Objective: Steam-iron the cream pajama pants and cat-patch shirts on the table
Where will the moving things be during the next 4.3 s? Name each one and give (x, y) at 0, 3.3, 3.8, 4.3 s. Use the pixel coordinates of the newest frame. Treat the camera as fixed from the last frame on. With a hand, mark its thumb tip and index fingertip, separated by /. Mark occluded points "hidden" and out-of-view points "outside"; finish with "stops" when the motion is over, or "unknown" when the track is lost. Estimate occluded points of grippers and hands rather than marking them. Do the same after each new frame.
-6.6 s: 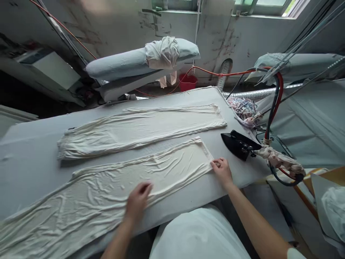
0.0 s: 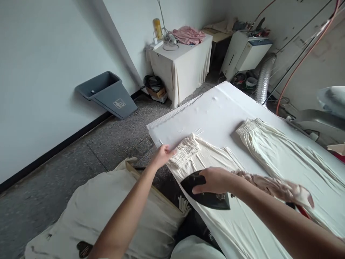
cream pajama pants: (226, 212) (256, 188) (317, 241) (294, 230)
black steam iron: (208, 190) outside stops
right hand: (191, 189)/(200, 183) outside outside outside

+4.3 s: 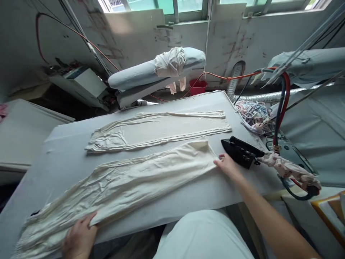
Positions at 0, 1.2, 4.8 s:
cream pajama pants: (121, 189) (106, 195) (158, 199)
left hand: (91, 223)/(96, 211) (200, 156)/(198, 155) (171, 153)/(174, 151)
right hand: (213, 160)/(218, 158) (196, 145)/(200, 144) unknown

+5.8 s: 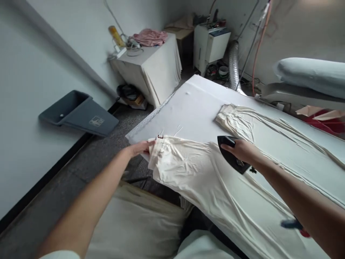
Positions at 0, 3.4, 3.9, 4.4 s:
cream pajama pants: (286, 147) hidden (189, 144) (198, 143)
black steam iron: (234, 154) outside stops
right hand: (220, 145)/(230, 151) (315, 189)/(294, 187) outside outside

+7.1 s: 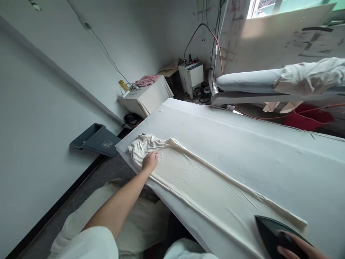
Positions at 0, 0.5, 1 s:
cream pajama pants: (205, 191) (172, 170) (154, 160)
black steam iron: hidden (195, 175) (167, 152)
left hand: (155, 156)/(157, 153) (172, 139)/(172, 139) (133, 140)/(134, 144)

